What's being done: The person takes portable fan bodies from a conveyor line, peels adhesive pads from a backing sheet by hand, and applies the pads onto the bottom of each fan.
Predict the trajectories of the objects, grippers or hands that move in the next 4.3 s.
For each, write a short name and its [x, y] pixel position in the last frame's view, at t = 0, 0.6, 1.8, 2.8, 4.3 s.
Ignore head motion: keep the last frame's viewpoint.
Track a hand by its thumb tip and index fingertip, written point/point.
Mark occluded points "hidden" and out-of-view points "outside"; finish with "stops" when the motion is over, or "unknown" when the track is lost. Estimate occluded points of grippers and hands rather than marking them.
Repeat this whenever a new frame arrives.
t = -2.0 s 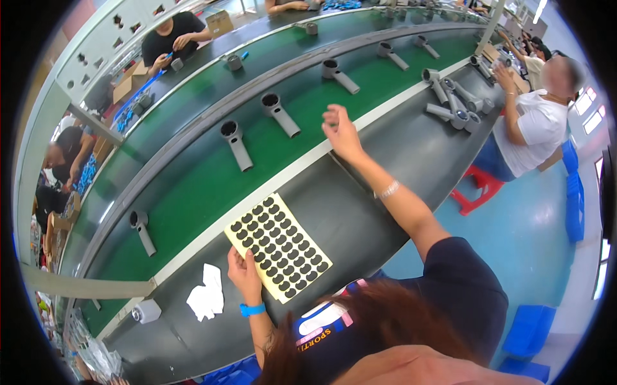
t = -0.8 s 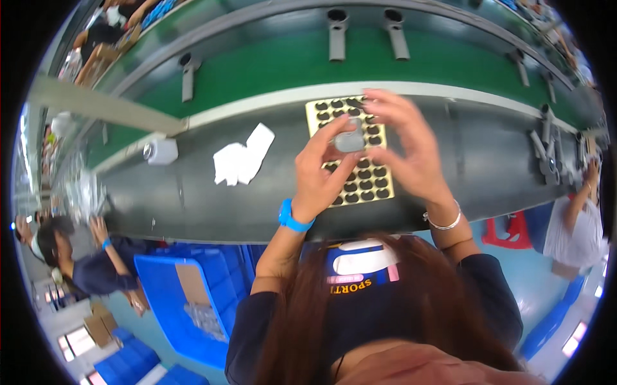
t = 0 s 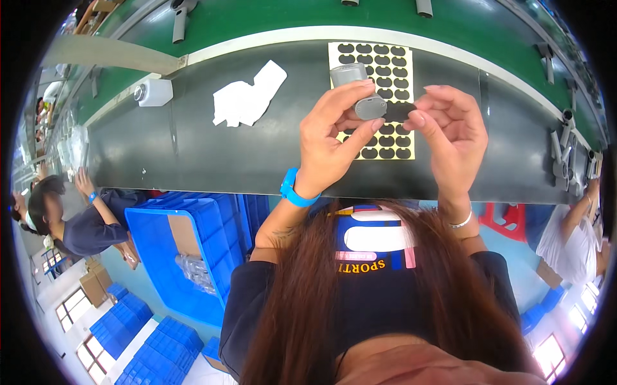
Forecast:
gray portable fan body: [359, 92] [372, 102] [376, 100] [380, 102] [373, 102]
black oval adhesive pad: [398, 112] [390, 128] [389, 131] stops
left hand: [376, 125]/[372, 88] [380, 147]/[382, 101] [379, 140]/[386, 107] [382, 140]/[388, 109] [375, 137]/[383, 107]
right hand: [414, 117]/[427, 89] [404, 129]/[427, 105] [405, 131]/[425, 112] stops

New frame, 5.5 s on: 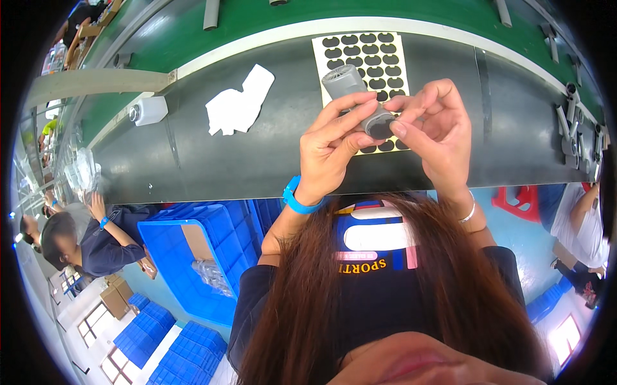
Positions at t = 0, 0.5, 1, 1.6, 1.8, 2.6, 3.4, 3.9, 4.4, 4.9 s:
gray portable fan body: [360, 99] [359, 99] [361, 99] [362, 99] [364, 99] [366, 100] [331, 102] [343, 97] [350, 99] [353, 96]
black oval adhesive pad: hidden [380, 130] [380, 128] [382, 127] [385, 129] [389, 130] [326, 121] [346, 118] [357, 116] [364, 111]
left hand: [369, 134]/[376, 103] [369, 134]/[376, 103] [372, 135]/[376, 104] [374, 136]/[380, 106] [378, 134]/[382, 105] [380, 135]/[386, 109] [349, 126]/[333, 101] [323, 104]/[342, 99] outside/[211, 383] outside

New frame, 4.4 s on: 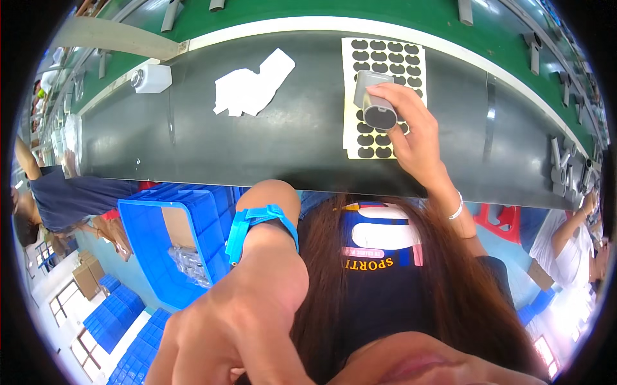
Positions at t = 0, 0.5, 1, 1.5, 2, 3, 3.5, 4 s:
gray portable fan body: [376, 99] [380, 97] [383, 98] [382, 113] [388, 116] [382, 113] [382, 111] [360, 115]
black oval adhesive pad: [380, 117] [388, 114] [392, 112] [382, 119] [389, 122] [381, 118] [382, 116] [359, 118]
left hand: outside outside outside [403, 130]/[403, 111] [383, 112]/[402, 112] [404, 130]/[400, 108] [401, 125]/[401, 111] [383, 123]/[381, 112]
right hand: [388, 119]/[372, 91] [392, 118]/[379, 90] [392, 120]/[381, 90] [386, 121]/[384, 98] [380, 126]/[381, 101] [385, 123]/[380, 101] [386, 122]/[385, 107] [365, 125]/[368, 109]

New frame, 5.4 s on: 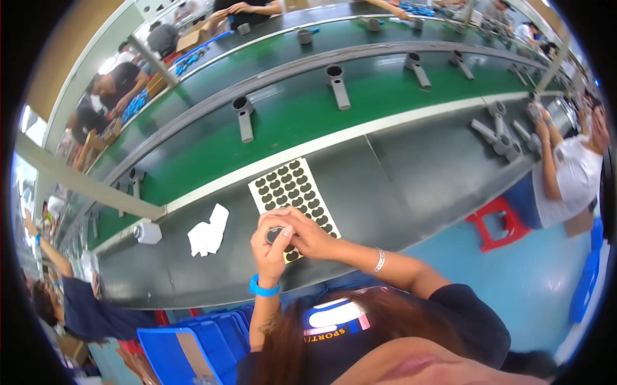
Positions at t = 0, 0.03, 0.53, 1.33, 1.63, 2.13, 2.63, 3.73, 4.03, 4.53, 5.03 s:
gray portable fan body: [276, 233] [276, 232] [271, 211] [287, 207] [288, 207] [266, 210] [232, 115] [201, 148] stops
gray portable fan body: [244, 117] [244, 117] [244, 117] [244, 117] [244, 117] [244, 117] [244, 117] [198, 145] [118, 223] hidden [80, 301]
gray portable fan body: [338, 87] [338, 87] [338, 87] [338, 87] [338, 87] [338, 87] [338, 87] [297, 100] [402, 140] [432, 168] [407, 171]
black oval adhesive pad: [275, 235] [275, 234] [295, 212] [287, 217] [289, 217] [288, 219] [270, 128] hidden hidden hidden hidden
left hand: [285, 229]/[286, 226] [288, 228]/[288, 226] [304, 207]/[305, 205] [298, 211]/[302, 208] [303, 209]/[308, 205] [290, 206]/[300, 209] [260, 208]/[259, 197] [208, 149]/[209, 152] [152, 238]/[148, 216] outside/[92, 376] [107, 337]/[102, 330]
right hand: [281, 234]/[273, 220] [283, 234]/[274, 219] [299, 221]/[289, 204] [297, 227]/[294, 211] [299, 228]/[295, 213] [300, 222]/[290, 212] [280, 123]/[261, 113] [322, 117]/[312, 107] [410, 158]/[406, 144] [425, 177]/[429, 166] [411, 177]/[410, 165]

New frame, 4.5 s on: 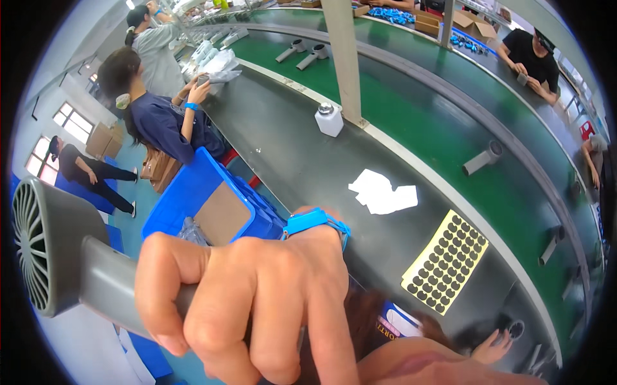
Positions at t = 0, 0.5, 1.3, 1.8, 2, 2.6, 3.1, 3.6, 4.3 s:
gray portable fan body: [483, 158] [483, 158] [483, 158] [483, 158] [483, 158] [483, 158] [483, 158] [478, 134] [466, 125]
gray portable fan body: [106, 274] [394, 254] [448, 206] [445, 223] [445, 222] [462, 236] [450, 239] stops
gray portable fan body: [508, 334] [503, 321] [501, 327] stops
black oval adhesive pad: hidden hidden [479, 233] [479, 233] [479, 233] [507, 250] [503, 258] stops
left hand: [196, 362]/[163, 335] [357, 337]/[389, 343] [445, 241]/[449, 221] [447, 248]/[444, 238] [447, 248]/[444, 236] [448, 259]/[444, 247] [426, 139]/[412, 124] [462, 136]/[460, 120] [447, 112]/[448, 112]
right hand: [499, 332]/[507, 329] [499, 325]/[508, 318] [481, 239]/[484, 235] [480, 233]/[482, 233] [477, 233]/[481, 232] [508, 256]/[512, 250] [505, 260]/[508, 254] stops

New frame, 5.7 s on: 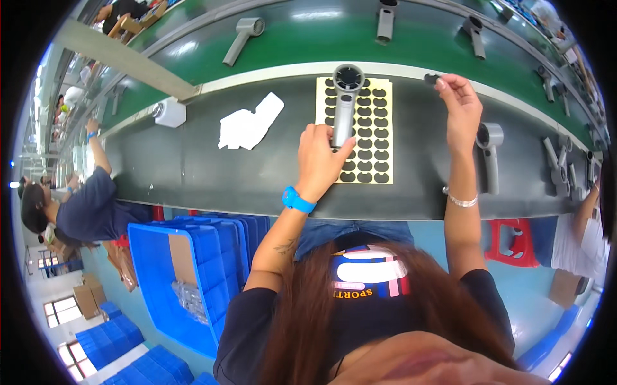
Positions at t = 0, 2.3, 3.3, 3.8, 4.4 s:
gray portable fan body: [345, 103] [355, 141] [340, 137] [342, 135] [343, 130]
black oval adhesive pad: [431, 79] [371, 165] [432, 137] [438, 122] [428, 117]
left hand: [351, 140]/[331, 134] [363, 176]/[366, 147] [356, 169]/[354, 139] [356, 167]/[356, 136] [357, 162]/[357, 131]
right hand: [440, 83]/[441, 78] [383, 169]/[400, 157] [438, 134]/[439, 128] [444, 130]/[447, 124] [430, 119]/[434, 114]

